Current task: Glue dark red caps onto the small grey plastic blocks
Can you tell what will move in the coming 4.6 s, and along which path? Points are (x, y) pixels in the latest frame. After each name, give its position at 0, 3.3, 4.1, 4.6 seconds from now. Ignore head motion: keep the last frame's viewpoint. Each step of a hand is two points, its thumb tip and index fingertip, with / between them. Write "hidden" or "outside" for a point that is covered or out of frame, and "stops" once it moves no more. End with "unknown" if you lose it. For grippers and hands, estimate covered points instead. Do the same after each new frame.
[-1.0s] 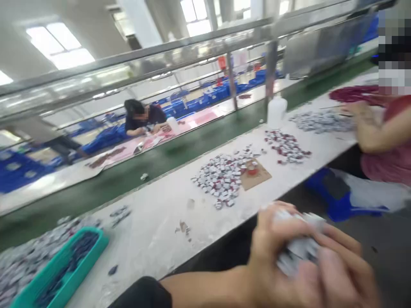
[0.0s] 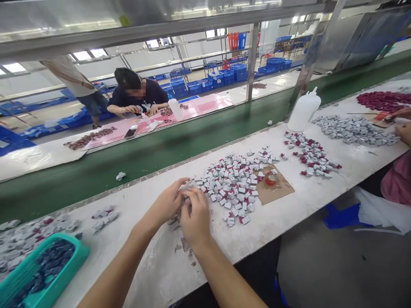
left hand: (184, 192)/(191, 181) outside outside outside
right hand: (187, 203)/(177, 194) outside outside outside

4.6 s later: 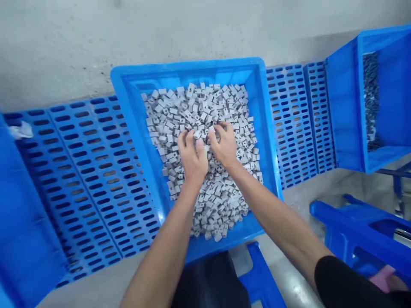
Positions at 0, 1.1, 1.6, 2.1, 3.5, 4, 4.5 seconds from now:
handful of grey plastic blocks: (204, 140) (204, 161) hidden hidden hidden hidden hidden
left hand: (200, 139)/(199, 132) (199, 160)/(200, 155) unknown
right hand: (207, 130)/(206, 129) (206, 155)/(203, 154) unknown

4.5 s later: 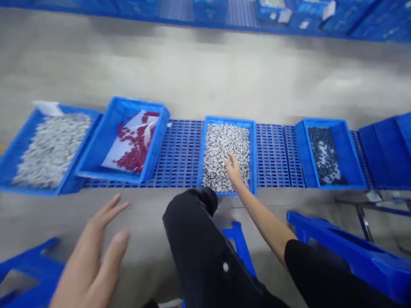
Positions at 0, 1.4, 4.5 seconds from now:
left hand: (128, 228)/(131, 202) (224, 156)/(223, 155) unknown
right hand: (218, 153)/(220, 148) (235, 155)/(235, 157) unknown

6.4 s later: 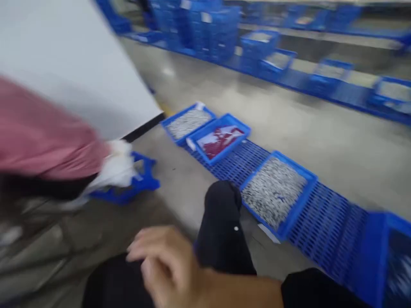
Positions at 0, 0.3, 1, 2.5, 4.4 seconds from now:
right hand: (144, 264)/(141, 251) (276, 178)/(281, 178) (289, 171)/(295, 173) (279, 171)/(276, 170) unknown

